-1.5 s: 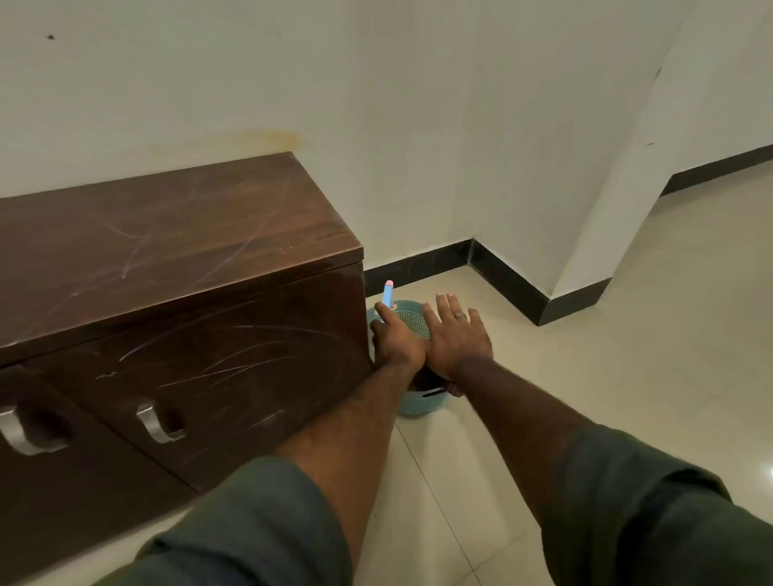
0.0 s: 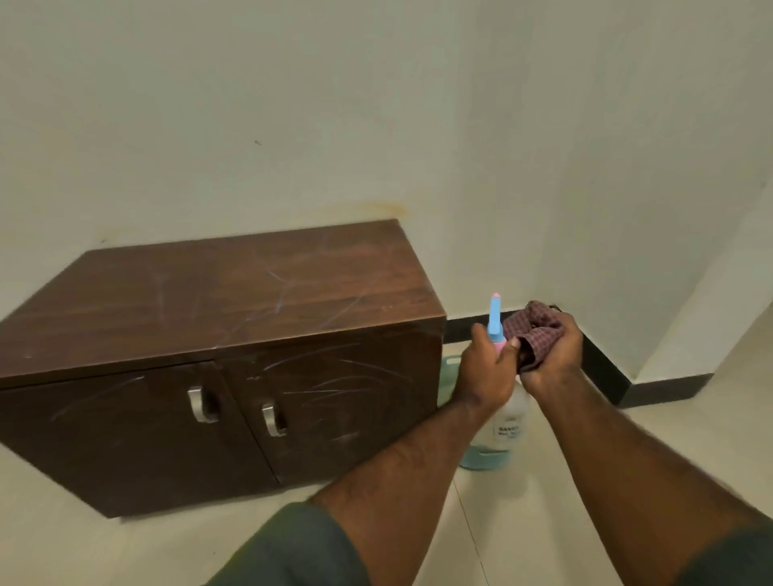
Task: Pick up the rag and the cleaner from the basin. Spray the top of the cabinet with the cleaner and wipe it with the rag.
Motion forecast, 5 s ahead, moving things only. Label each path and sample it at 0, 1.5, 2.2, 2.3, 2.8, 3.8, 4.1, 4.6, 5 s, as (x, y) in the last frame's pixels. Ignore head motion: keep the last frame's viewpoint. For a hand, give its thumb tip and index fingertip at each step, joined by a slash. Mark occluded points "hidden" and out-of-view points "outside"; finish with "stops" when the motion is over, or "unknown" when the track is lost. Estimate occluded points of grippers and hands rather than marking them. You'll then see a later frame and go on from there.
white spray bottle with blue nozzle: (499, 387) (222, 394) (44, 448) (19, 441) outside outside outside outside outside
maroon checkered rag: (533, 331) (373, 206) (251, 220) (242, 223) outside (21, 292) (54, 264) (28, 291) (23, 344)
left hand: (512, 337)/(496, 334) (214, 282)/(204, 300) (9, 323)/outside outside outside outside outside outside outside
right hand: (543, 305)/(523, 306) (391, 164)/(380, 170) (274, 173)/(262, 180) (271, 171)/(256, 176) (53, 294)/(27, 289) (29, 299)/(23, 283) (73, 270)/(67, 257) (48, 305)/(43, 288) (48, 354)/(27, 334)

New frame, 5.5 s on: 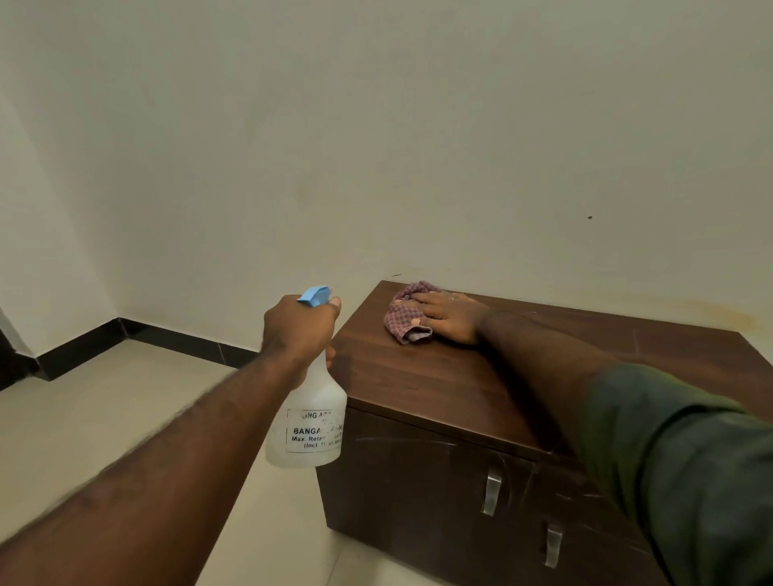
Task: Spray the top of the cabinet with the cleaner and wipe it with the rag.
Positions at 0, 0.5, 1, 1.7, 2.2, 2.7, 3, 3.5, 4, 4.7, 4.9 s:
white spray bottle with blue nozzle: (309, 391) (315, 393) (360, 364) (422, 327) (447, 323) (480, 329) (498, 324) (530, 329) (569, 324) (617, 318) (633, 342)
maroon checkered rag: (412, 312) (422, 303) (444, 379) (480, 315) (505, 338) (545, 417) (572, 347) (590, 320) (657, 420) (674, 348) (668, 329)
left hand: (331, 298)/(325, 314) (347, 303)/(336, 316) (380, 277)/(368, 290) (431, 234)/(429, 249) (445, 228)/(443, 247) (478, 234)/(476, 259) (502, 233)/(501, 257) (536, 231)/(535, 253) (573, 217)/(568, 243) (605, 213)/(614, 235) (629, 231)/(633, 254)
right hand: (415, 317)/(403, 299) (423, 312)/(420, 295) (453, 391)/(429, 359) (484, 321)/(476, 302) (507, 346)/(492, 322) (558, 430)/(527, 387) (580, 356)/(566, 331) (592, 327)/(584, 307) (678, 436)/(637, 388) (684, 355)/(663, 332) (687, 338)/(663, 321)

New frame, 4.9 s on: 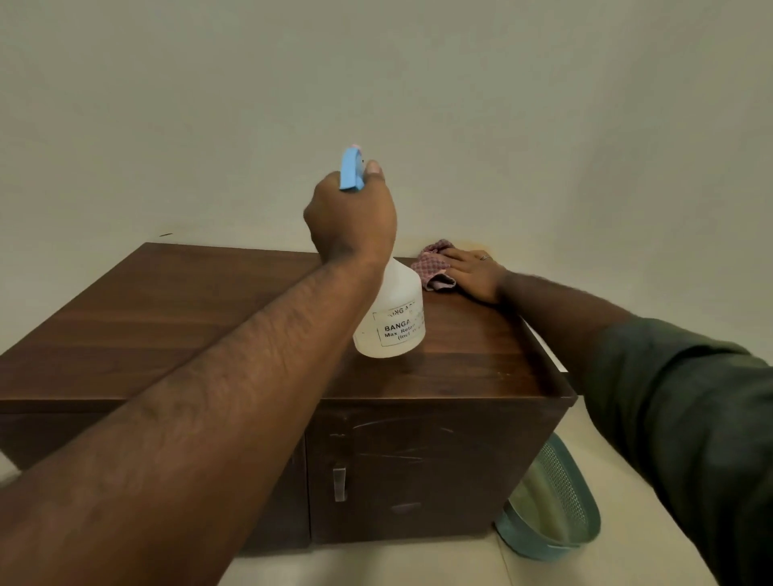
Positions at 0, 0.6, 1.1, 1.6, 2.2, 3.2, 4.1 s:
white spray bottle with blue nozzle: (380, 274) (363, 263) (382, 271) (343, 281) (127, 389) outside outside
maroon checkered rag: (436, 265) (473, 334) (459, 309) (450, 264) (464, 283) (223, 374) (179, 384)
left hand: (365, 162)/(368, 184) (355, 135)/(361, 164) (389, 154)/(382, 165) (354, 143)/(355, 143) (179, 223)/(169, 228) (80, 498)/(65, 499) (81, 529)/(74, 526)
right hand: (447, 270)/(433, 258) (483, 345)/(461, 320) (462, 318)/(455, 295) (446, 268)/(449, 255) (456, 289)/(461, 272) (168, 390)/(190, 335) (155, 443)/(106, 411)

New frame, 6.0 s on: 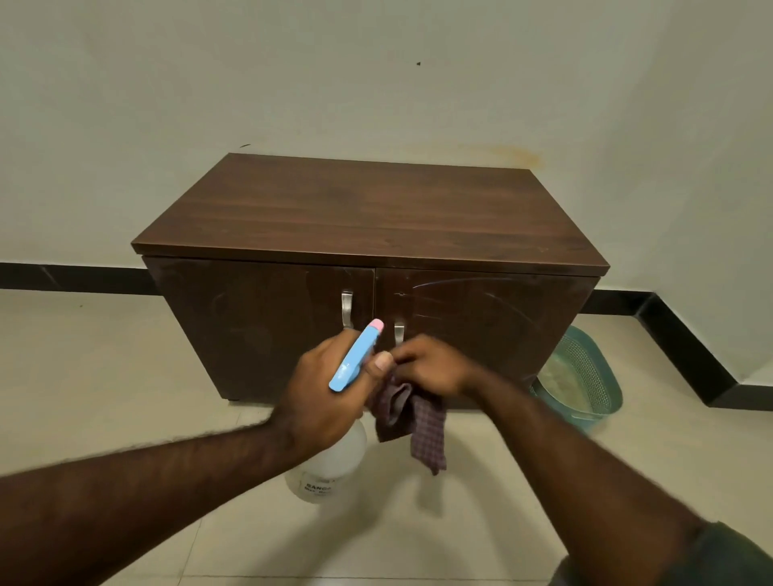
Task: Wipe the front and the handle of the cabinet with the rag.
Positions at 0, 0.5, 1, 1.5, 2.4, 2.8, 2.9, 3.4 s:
white spray bottle with blue nozzle: (335, 429) (258, 435) (210, 443) (190, 426) (188, 423) (206, 427) (218, 426) (301, 440)
maroon checkered rag: (409, 414) (337, 265) (284, 301) (188, 270) (346, 362) (319, 343) (321, 347) (401, 380)
left hand: (380, 348)/(365, 359) (304, 345)/(293, 359) (249, 348)/(242, 360) (221, 333)/(215, 329) (218, 327)/(207, 334) (243, 337)/(234, 346) (257, 337)/(247, 345) (361, 364)/(342, 375)
right hand: (403, 356)/(392, 361) (324, 305)/(313, 270) (287, 343)/(258, 303) (202, 312)/(170, 283) (363, 389)/(346, 374) (336, 377)/(313, 357) (342, 381)/(318, 363) (429, 409)/(405, 399)

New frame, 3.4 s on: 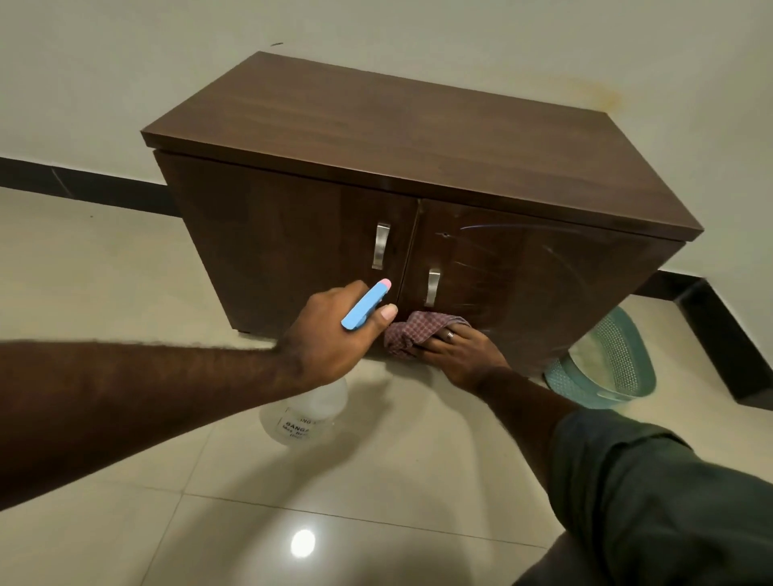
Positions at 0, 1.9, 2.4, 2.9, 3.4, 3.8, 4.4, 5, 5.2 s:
white spray bottle with blue nozzle: (316, 379) (371, 404) (368, 378) (338, 390) (313, 394) (310, 397) (318, 394) (319, 400) (317, 402)
maroon checkered rag: (422, 333) (482, 244) (473, 298) (464, 348) (398, 333) (398, 292) (438, 277) (432, 288) (416, 321)
left hand: (391, 307)/(367, 316) (448, 338)/(425, 346) (437, 310)/(415, 324) (406, 322)/(387, 334) (380, 323)/(364, 328) (379, 322)/(366, 326) (388, 321)/(373, 330) stops
right hand: (448, 367)/(423, 353) (467, 271)/(470, 229) unknown

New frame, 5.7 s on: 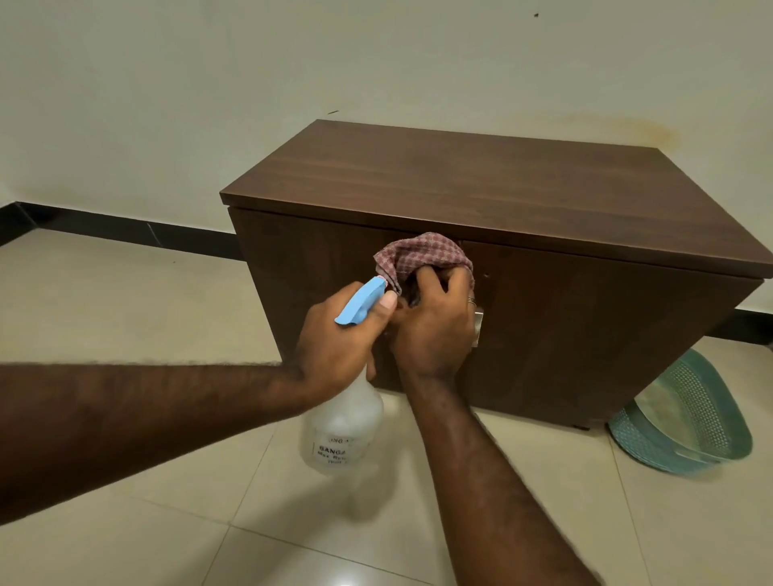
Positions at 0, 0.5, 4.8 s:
white spray bottle with blue nozzle: (347, 391) (347, 388) (414, 421)
maroon checkered rag: (423, 261) (427, 269) (552, 431)
left hand: (390, 296)/(385, 304) (403, 304)/(394, 306) (481, 348)/(465, 360)
right hand: (402, 285)/(413, 271) (406, 294)/(416, 281) (559, 423)/(560, 416)

